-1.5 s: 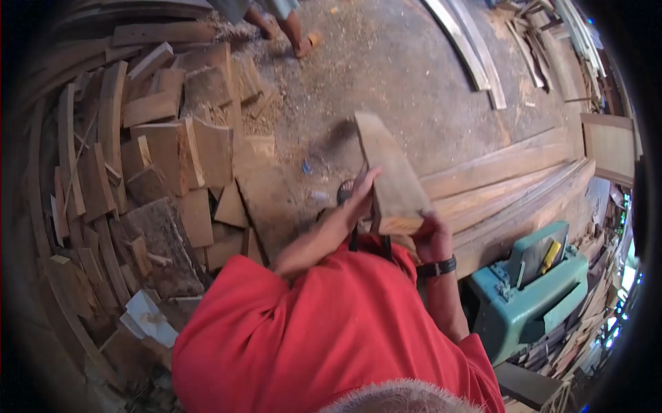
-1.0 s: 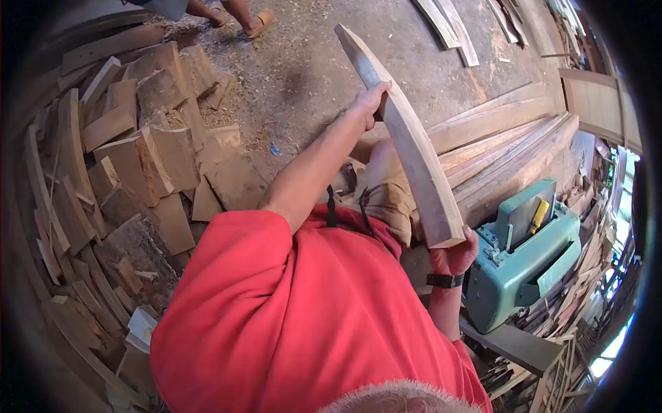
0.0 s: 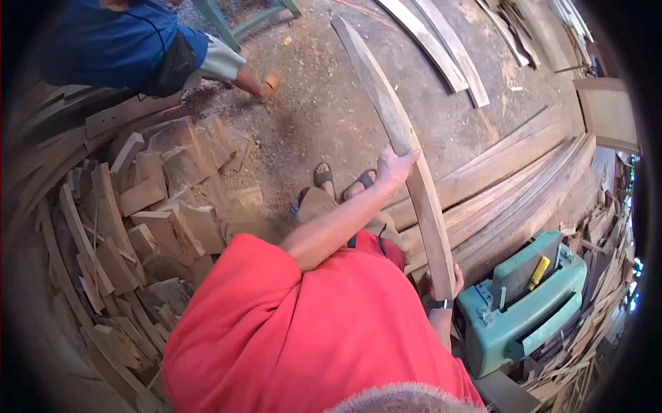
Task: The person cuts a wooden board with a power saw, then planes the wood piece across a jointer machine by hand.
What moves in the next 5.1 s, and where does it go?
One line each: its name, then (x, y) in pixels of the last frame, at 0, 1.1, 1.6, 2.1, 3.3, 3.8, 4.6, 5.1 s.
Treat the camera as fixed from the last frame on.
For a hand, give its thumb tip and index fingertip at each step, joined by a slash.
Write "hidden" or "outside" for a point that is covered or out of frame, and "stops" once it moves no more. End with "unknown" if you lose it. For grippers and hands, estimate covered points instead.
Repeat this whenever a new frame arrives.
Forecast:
thick wooden board: (407, 147) (438, 149) (443, 44) outside outside outside outside outside
left hand: (417, 152)/(406, 145) (403, 128)/(418, 132) (414, 47)/(434, 48) (409, 10)/(428, 4) (465, 11)/(481, 8) (467, 11)/(486, 10) (452, 18)/(470, 14) outside
right hand: (459, 264)/(444, 258) (504, 232)/(500, 201) (528, 171)/(529, 127) (529, 115)/(520, 90) (560, 115)/(551, 88) (555, 121)/(550, 93) (553, 112)/(544, 89) (532, 60)/(513, 42)

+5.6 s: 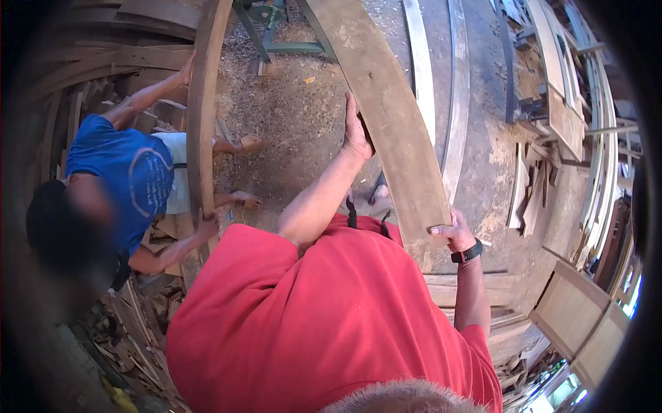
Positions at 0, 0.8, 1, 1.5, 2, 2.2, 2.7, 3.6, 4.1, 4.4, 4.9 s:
thick wooden board: (383, 103) (364, 38) (339, 25) outside outside outside outside outside outside outside outside
left hand: (347, 93)/(381, 90) (349, 47)/(364, 47) (319, 27)/(336, 29) (276, 57)/(279, 50) (234, 27)/(247, 26) (234, 9)/(248, 4) outside outside outside outside outside
right hand: (432, 234)/(431, 202) (422, 152)/(414, 130) (387, 123)/(383, 104) (300, 55)/(303, 48) (248, 11)/(259, 6) outside outside outside outside outside outside

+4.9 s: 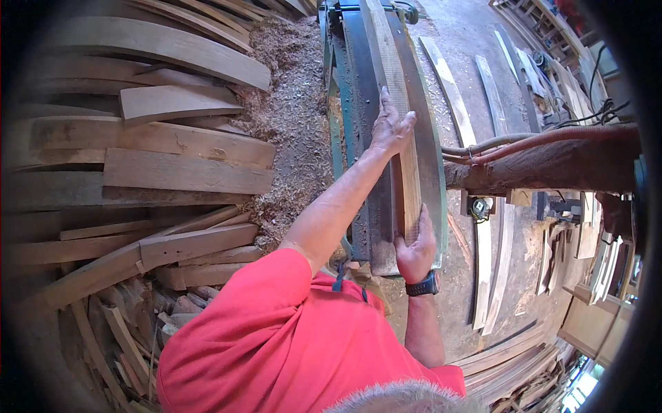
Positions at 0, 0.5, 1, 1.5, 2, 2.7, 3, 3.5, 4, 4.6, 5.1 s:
thick wooden board: (393, 83) (391, 66) (390, 59) (384, 48) (376, 31) (368, 13) (367, 7) (366, 3) outside stops
left hand: (413, 114)/(379, 88) (404, 88)/(379, 75) (345, 88)/(338, 91) (349, 95)/(341, 97) (350, 94)/(343, 101) (350, 95)/(347, 105) (348, 90)/(347, 103) (346, 83)/(345, 97) stops
right hand: (405, 237)/(427, 204) (403, 211)/(426, 177) (400, 178)/(423, 150) (397, 147)/(417, 120) (392, 111)/(412, 87) (385, 72)/(403, 57) (383, 61)/(400, 46) (380, 49)/(397, 37) (378, 37)/(395, 26) (372, 12)/(383, 6) outside

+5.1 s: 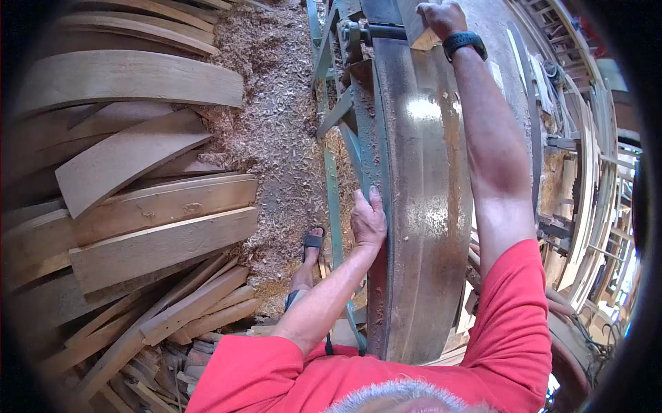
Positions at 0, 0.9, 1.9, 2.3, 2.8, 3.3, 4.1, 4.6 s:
thick wooden board: (415, 12) (442, 26) (454, 273) (442, 297) (450, 291) (451, 250) (449, 229) (455, 198)
left hand: (374, 187)/(366, 192) (374, 186)/(366, 191) (437, 274)/(437, 264) (429, 316)/(412, 304) (457, 284)/(432, 247) (461, 247)/(426, 205) (395, 189)/(377, 168) (375, 182)/(351, 169)
right hand: (424, 4)/outside (496, 118)/(484, 111) (418, 396)/(438, 377) (406, 391)/(427, 384) (412, 384)/(431, 376) (415, 372)/(437, 364) (421, 354)/(448, 343) (428, 333)/(458, 316)

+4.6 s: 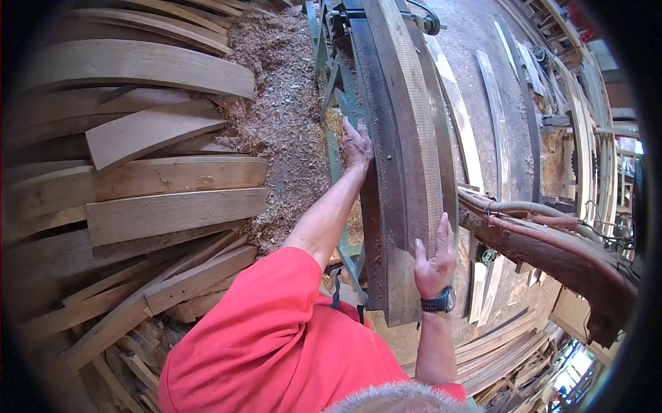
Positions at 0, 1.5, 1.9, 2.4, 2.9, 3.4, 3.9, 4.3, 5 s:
thick wooden board: (413, 98) (391, 39) (383, 17) (375, 2) outside outside outside outside outside
right hand: (423, 243)/(447, 212) (410, 117)/(429, 87) (403, 88)/(422, 60) (392, 55)/(411, 33) (382, 20)/(395, 6) outside outside outside (369, 1)/outside

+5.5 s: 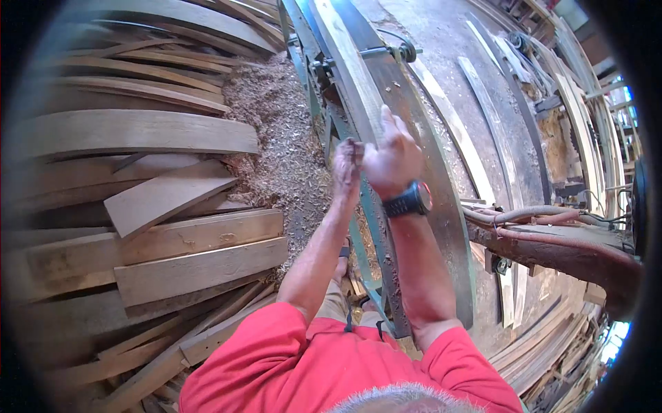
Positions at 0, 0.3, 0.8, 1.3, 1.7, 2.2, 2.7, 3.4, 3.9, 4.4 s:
thick wooden board: (349, 64) (352, 76) (351, 81) (318, 91) (345, 66) (354, 57) (344, 106) (371, 108) (354, 86) (356, 85)
left hand: (349, 142)/(357, 142) (349, 121)/(385, 111) (335, 127)/(369, 122) (308, 153)/(330, 144) (329, 101)/(364, 91) (358, 104)/(368, 87) (338, 119)/(348, 118) (342, 112)/(389, 100) (331, 99)/(383, 89) (332, 107)/(384, 101)
right hand: (374, 142)/(388, 106) (376, 137)/(396, 110) (391, 107)/(370, 103) (345, 146)/(338, 127) (408, 117)/(381, 87) (344, 137)/(395, 80) (373, 214)/(397, 168) (387, 205)/(460, 151) (346, 178)/(424, 108) (340, 170)/(432, 102)

